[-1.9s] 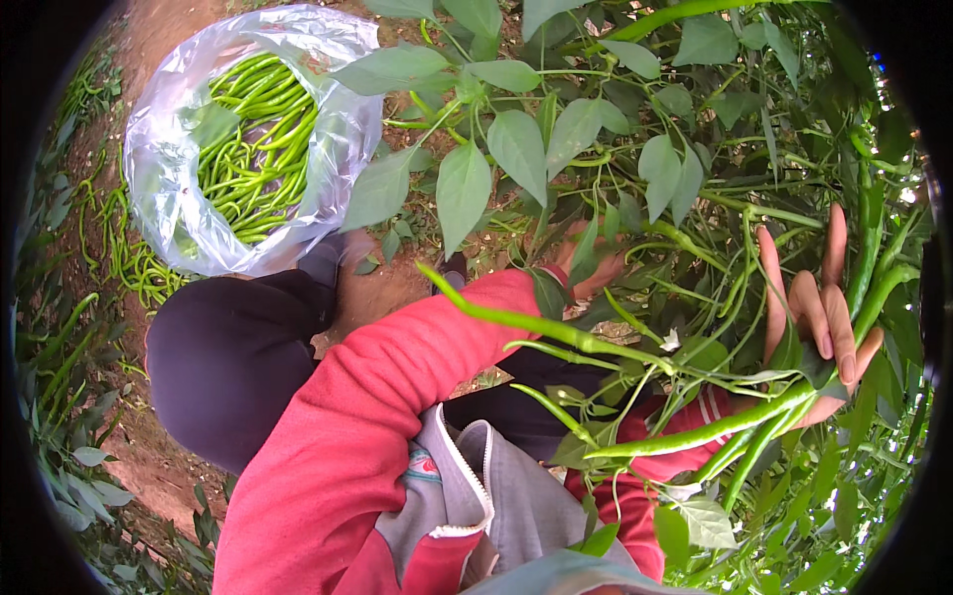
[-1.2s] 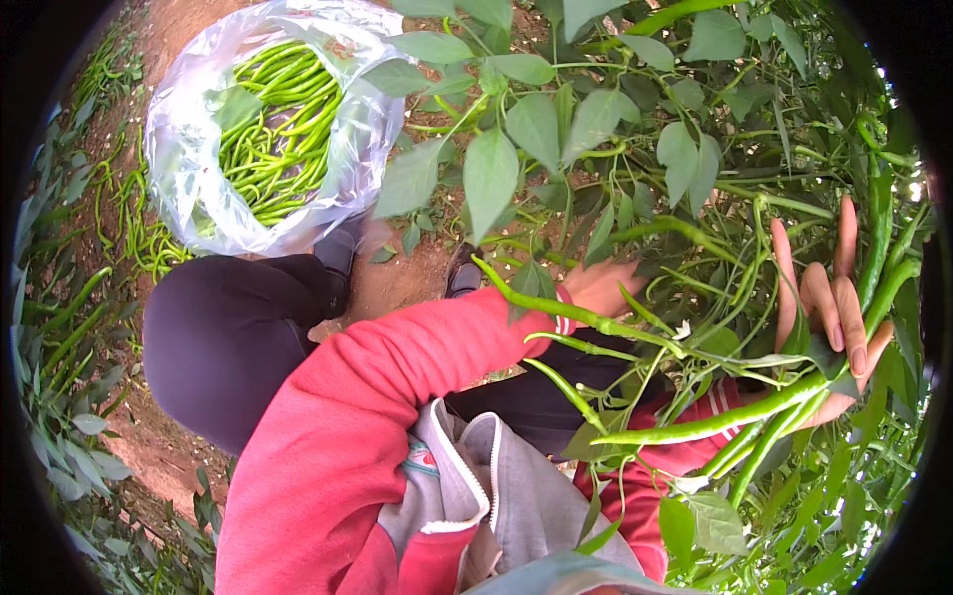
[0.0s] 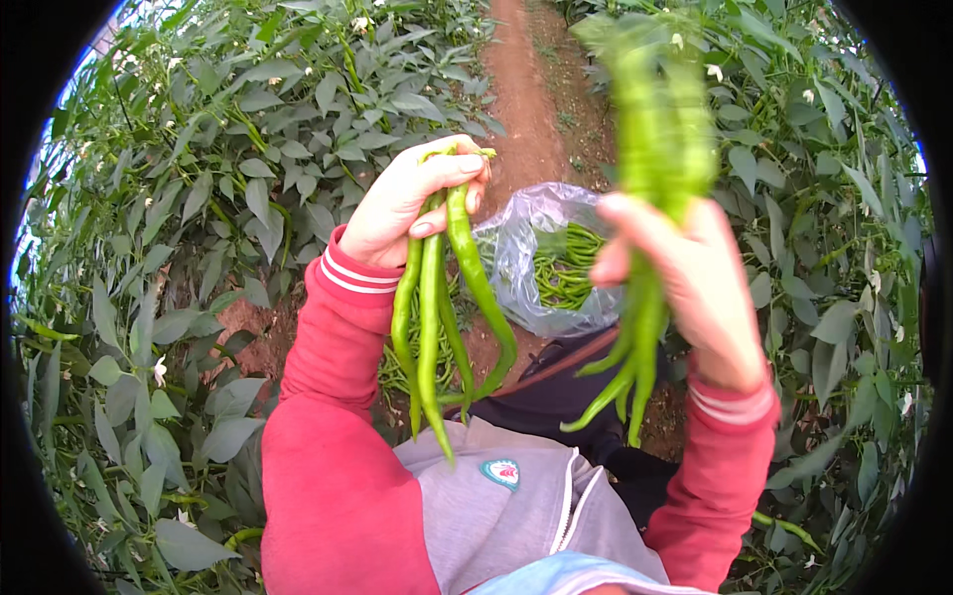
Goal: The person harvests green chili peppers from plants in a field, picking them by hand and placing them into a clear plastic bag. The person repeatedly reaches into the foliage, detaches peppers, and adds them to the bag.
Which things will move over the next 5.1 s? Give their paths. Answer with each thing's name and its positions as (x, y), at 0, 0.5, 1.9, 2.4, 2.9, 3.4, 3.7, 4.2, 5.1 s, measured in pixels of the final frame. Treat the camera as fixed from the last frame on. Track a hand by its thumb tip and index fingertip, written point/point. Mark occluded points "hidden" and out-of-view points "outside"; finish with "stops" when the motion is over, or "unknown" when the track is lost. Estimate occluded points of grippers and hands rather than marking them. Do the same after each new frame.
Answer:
large bunch of green chilies: (655, 216) (508, 290) (542, 290) (519, 297) (523, 307) (523, 309) (524, 307) (519, 297) hidden
small bunch of green chilies: (444, 290) (472, 304) (483, 298) (470, 301) (461, 300) (474, 297) (494, 300) hidden hidden
left hand: (470, 161)/(477, 173) (512, 219)/(515, 223) (508, 280)/(499, 268) (502, 278)/(481, 273) (506, 263)/(482, 268) (513, 256)/(514, 264) (536, 259)/(527, 257) (512, 285)/(513, 263) (601, 281)/(595, 279)
right hand: (617, 215)/(610, 229) (482, 282)/(482, 259) (526, 269)/(527, 279) (512, 280)/(505, 282) (517, 287)/(510, 282) (517, 284)/(506, 285) (515, 284)/(507, 277) (502, 291)/(507, 279) (623, 304)/(626, 312)

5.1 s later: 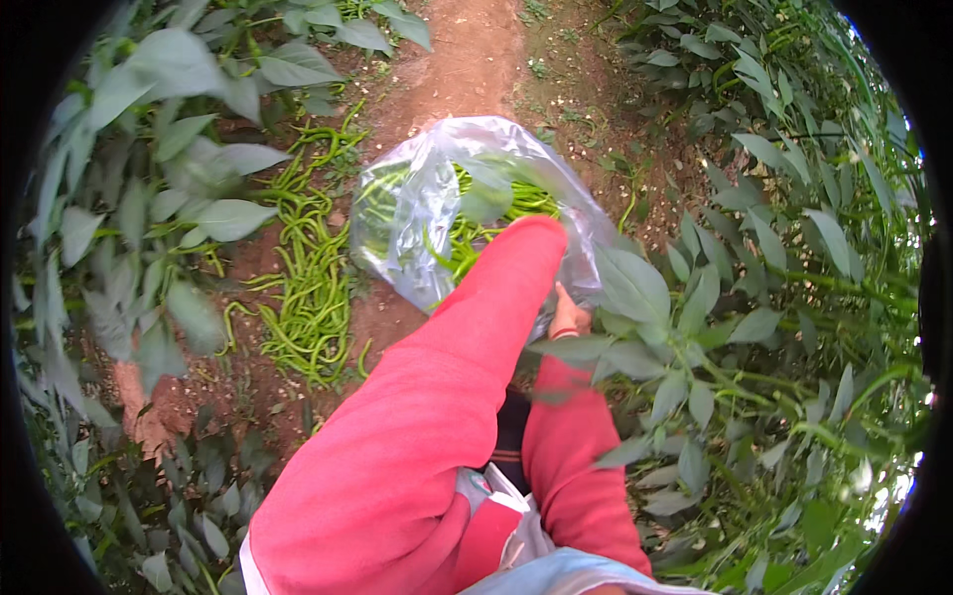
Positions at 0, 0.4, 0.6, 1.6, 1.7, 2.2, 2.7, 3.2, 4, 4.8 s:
clear plastic bag of green chilies: (469, 205) (490, 215) (495, 219) (494, 221) (495, 217) (456, 210) stops
left hand: (542, 248)/(535, 239) (569, 228)/(564, 227) (553, 238)/(550, 229) (542, 265)/(537, 242) (542, 257)/(540, 239) (491, 391)/(500, 380) (738, 549)/(764, 542) (838, 402)/(865, 394) (839, 375)/(863, 372) (843, 379)/(868, 374)
right hand: (566, 278)/(566, 282) (587, 281)/(582, 279) (608, 288)/(606, 290) (592, 289)/(588, 290) (582, 287)/(581, 289) (432, 468)/(436, 432) (536, 527)/(540, 509) (647, 516)/(654, 506) (790, 490)/(810, 483) (811, 521)/(815, 500)

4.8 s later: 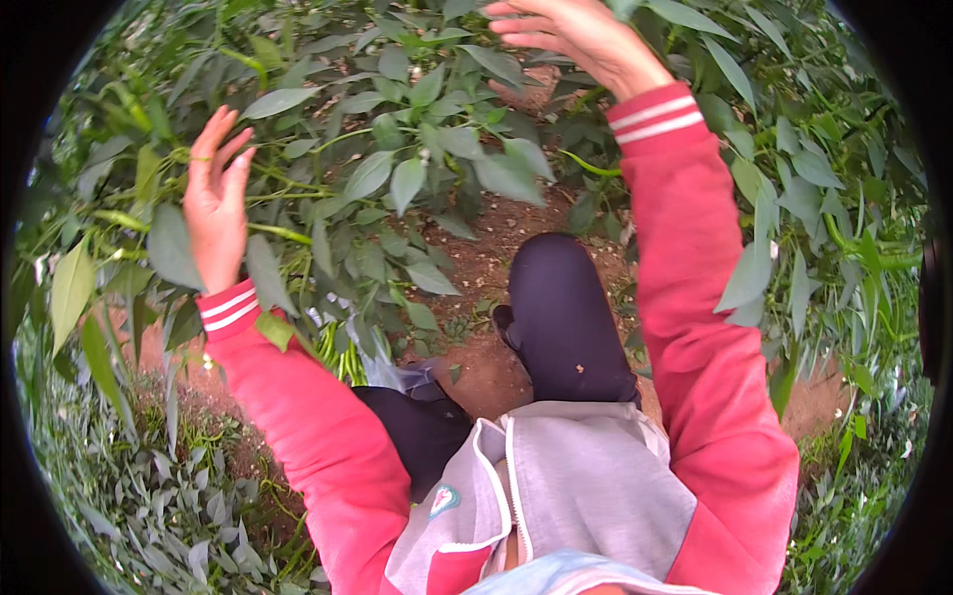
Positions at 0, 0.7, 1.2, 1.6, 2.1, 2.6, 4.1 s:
clear plastic bag of green chilies: (357, 354) (357, 354) (357, 354) (357, 354) (356, 347) (354, 355) (294, 376)
left hand: (240, 153)/(228, 111) (468, 248)/(461, 214) (408, 501)/(386, 477) (319, 489)/(321, 482) (346, 395)/(328, 427) (333, 424)/(329, 424) outside
right hand: outside (415, 389)/(414, 390) (389, 418)/(387, 415) (412, 436)/(408, 425) (295, 367)/(307, 333) (235, 346)/(236, 355) (293, 571)/(283, 568)

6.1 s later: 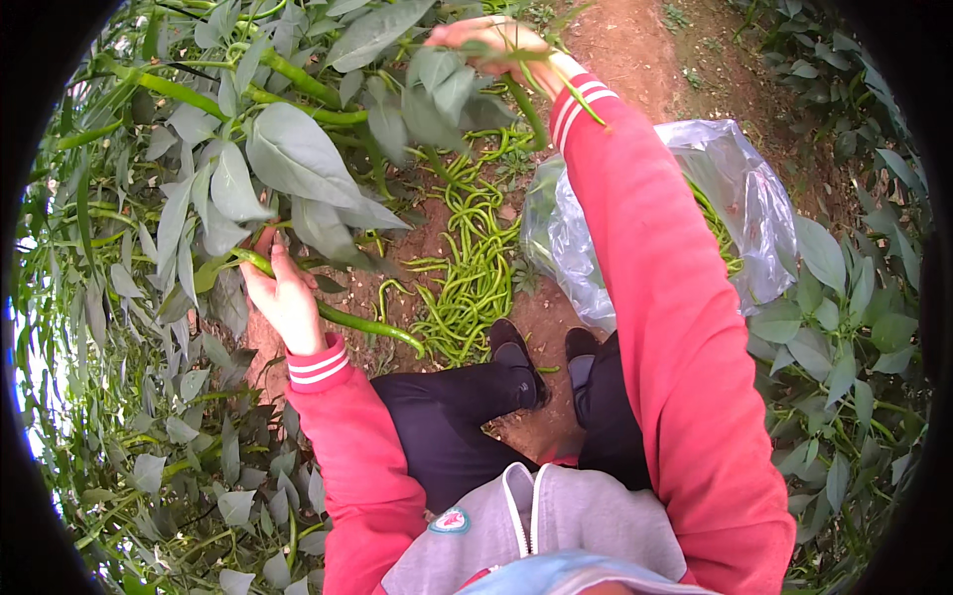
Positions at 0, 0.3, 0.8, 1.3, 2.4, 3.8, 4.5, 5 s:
handful of long green chilies: (320, 305) (317, 302) (314, 302) (318, 310) (314, 313) (332, 309) (380, 220) (312, 273)
left hand: (274, 244)/(269, 231) (276, 239)/(269, 226) (280, 244)/(260, 226) (276, 247)/(261, 230) (276, 252)/(254, 231) (281, 230)/(274, 208) (378, 177)/(366, 154) (285, 211)/(253, 181)
right hand: (445, 32)/(435, 38) (426, 102)/(414, 94) (412, 98)/(408, 100) (442, 75)/(454, 90) (248, 24)/(246, 24) (298, 325)/(318, 316) (344, 102)/(344, 106) (333, 82)/(336, 88)

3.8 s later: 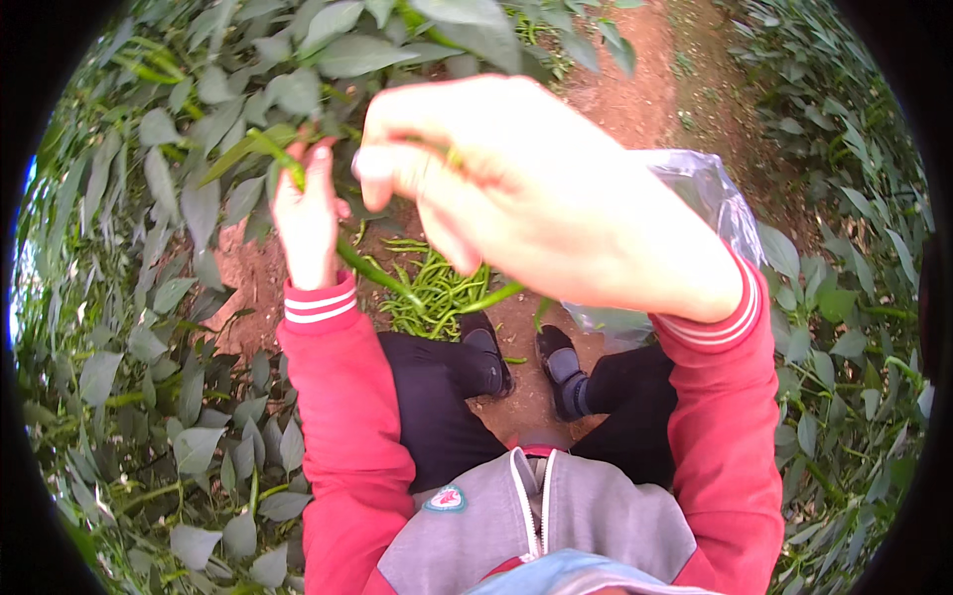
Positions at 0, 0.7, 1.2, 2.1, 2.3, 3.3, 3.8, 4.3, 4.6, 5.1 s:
handful of long green chilies: (343, 245) (421, 164) (341, 199) (355, 199) (357, 201) (363, 202) (368, 203) (332, 212) (324, 207) (320, 197)
long green chili pepper: hidden hidden hidden hidden hidden (526, 181) (490, 133) (512, 161) (515, 175) (438, 191)
left hand: (317, 153)/(311, 133) (434, 124)/(424, 103) (334, 131)/(312, 95) (347, 127)/(324, 93) (351, 126)/(331, 94) (359, 131)/(321, 90) (359, 131)/(325, 88) (319, 132)/(308, 108) stops
right hand: (411, 181)/(411, 192) (424, 52)/(412, 58) (402, 38)/(397, 45) (380, 78)/(376, 80) (390, 69)/(387, 78) (430, 104)/(420, 85) (412, 72)/(412, 82) (442, 77)/(433, 80) (449, 79)/(453, 82) (389, 101)/(386, 108)

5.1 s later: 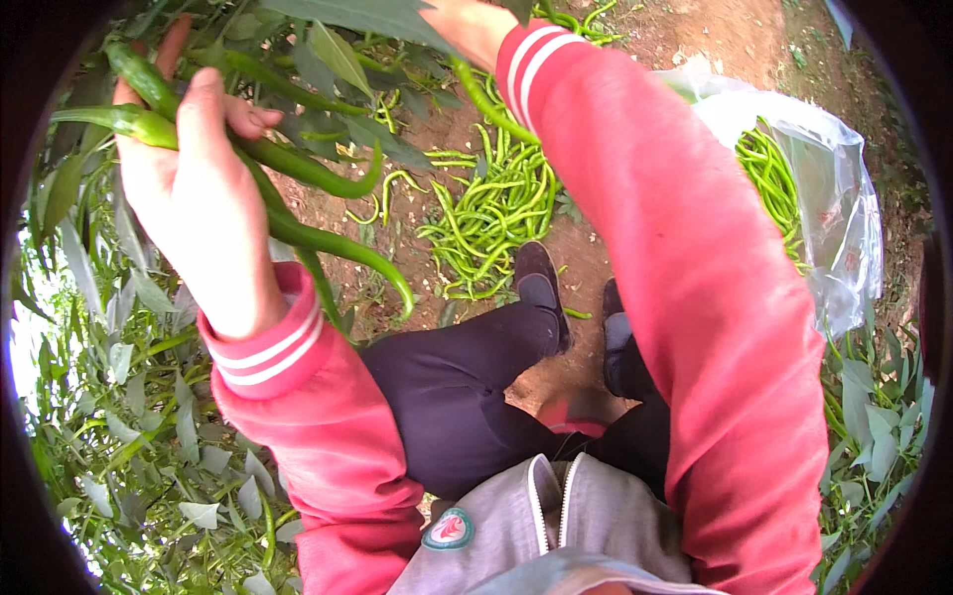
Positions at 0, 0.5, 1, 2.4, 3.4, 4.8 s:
handful of long green chilies: (250, 178) (260, 166) (479, 114) (465, 107) (466, 120) (491, 109)
long green chili pepper: (484, 101) (500, 92) (569, 198) (501, 170) (499, 184) (528, 164)
left hand: (212, 75)/(196, 35) (223, 69)/(168, 37) (598, 114)/(523, 24) outside outside unknown
right hand: outside outside/(386, 8) outside/(471, 11) outside/(410, 12) (385, 4)/(378, 27) (373, 19)/(383, 13)

